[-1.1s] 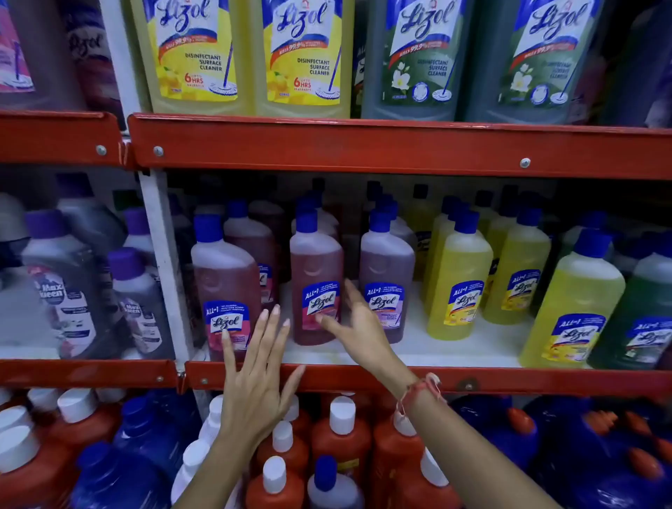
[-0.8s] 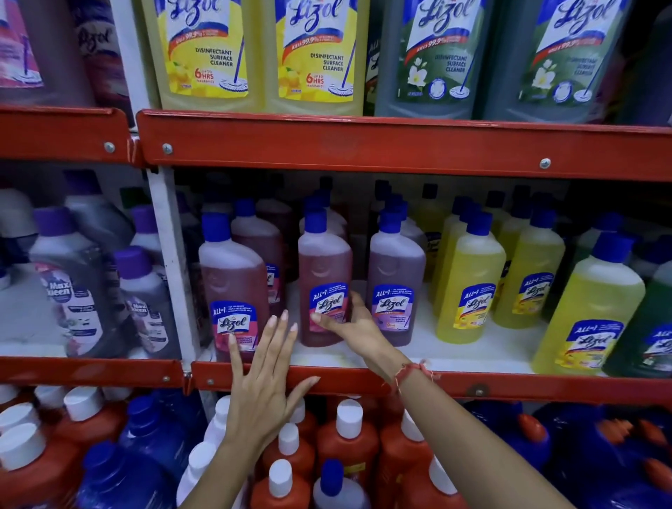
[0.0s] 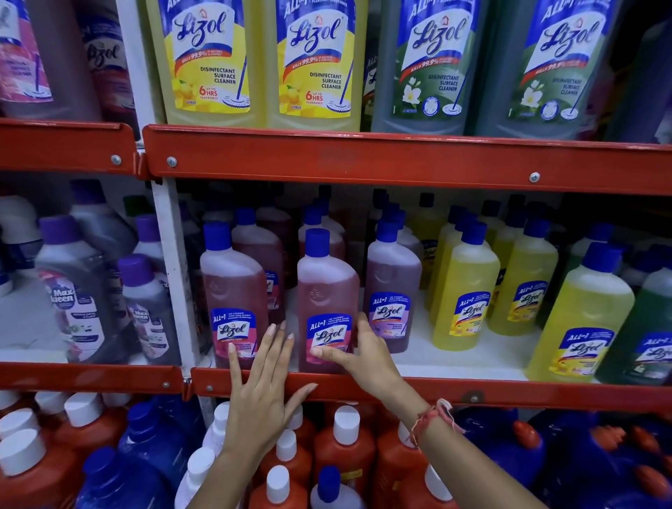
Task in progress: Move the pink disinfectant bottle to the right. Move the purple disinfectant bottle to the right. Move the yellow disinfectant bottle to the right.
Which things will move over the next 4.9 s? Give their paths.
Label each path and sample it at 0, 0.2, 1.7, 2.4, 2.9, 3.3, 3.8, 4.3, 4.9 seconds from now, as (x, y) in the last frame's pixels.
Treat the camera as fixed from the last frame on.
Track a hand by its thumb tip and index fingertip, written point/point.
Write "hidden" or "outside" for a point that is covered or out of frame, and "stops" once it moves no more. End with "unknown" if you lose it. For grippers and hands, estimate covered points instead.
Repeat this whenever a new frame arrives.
purple Lizol disinfectant bottle: (392, 290) (392, 290) (398, 308) stops
yellow Lizol disinfectant bottle: (465, 289) (465, 289) (465, 289) (466, 290) (470, 306) (474, 311) stops
left hand: (311, 379)/(285, 334) (311, 378)/(285, 335) (311, 380)/(285, 337) (310, 380)/(283, 338) (310, 380)/(283, 342) (311, 380)/(281, 345) (300, 347)/(286, 320) (282, 323)/(296, 317) (276, 331)/(296, 318)
right hand: (312, 349)/(341, 321) (318, 352)/(342, 323) (383, 354)/(395, 320) (450, 314)/(472, 299) (458, 338)/(470, 315) (460, 348)/(479, 322) (483, 308)/(514, 286) (368, 330)/(358, 323) (364, 316)/(343, 327)

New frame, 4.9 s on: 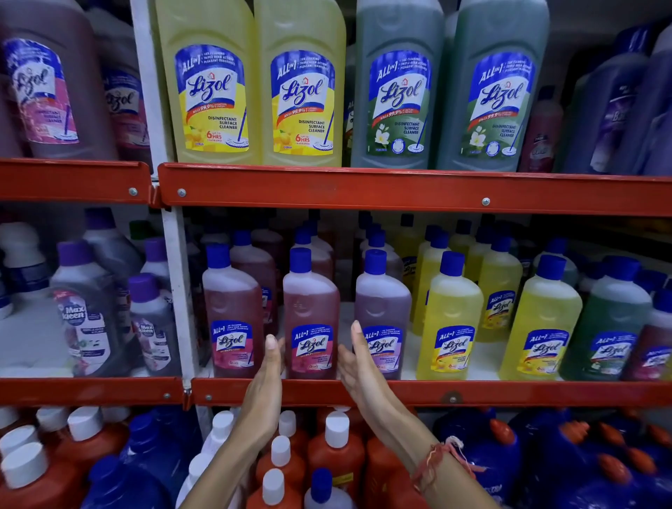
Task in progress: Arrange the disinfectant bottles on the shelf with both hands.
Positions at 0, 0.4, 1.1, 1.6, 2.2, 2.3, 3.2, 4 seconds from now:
purple Lizol disinfectant bottle: (381, 317) (381, 317) (396, 316) stops
yellow Lizol disinfectant bottle: (450, 318) (450, 318) (450, 318) (450, 318) (450, 318) (450, 318) (469, 318) (472, 319)
left hand: (272, 337)/(289, 329) (271, 332)/(287, 332) (373, 334)/(395, 346) (374, 334)/(391, 342) (366, 341)/(386, 346) (396, 348)/(416, 359) (465, 339)/(466, 341) (450, 337)/(458, 340)
right hand: (349, 323)/(332, 336) (352, 327)/(334, 345) (419, 339)/(400, 344) (426, 341)/(402, 347) (453, 344)/(427, 361) (478, 346)/(451, 360) (513, 336)/(489, 352) (522, 338)/(491, 342)

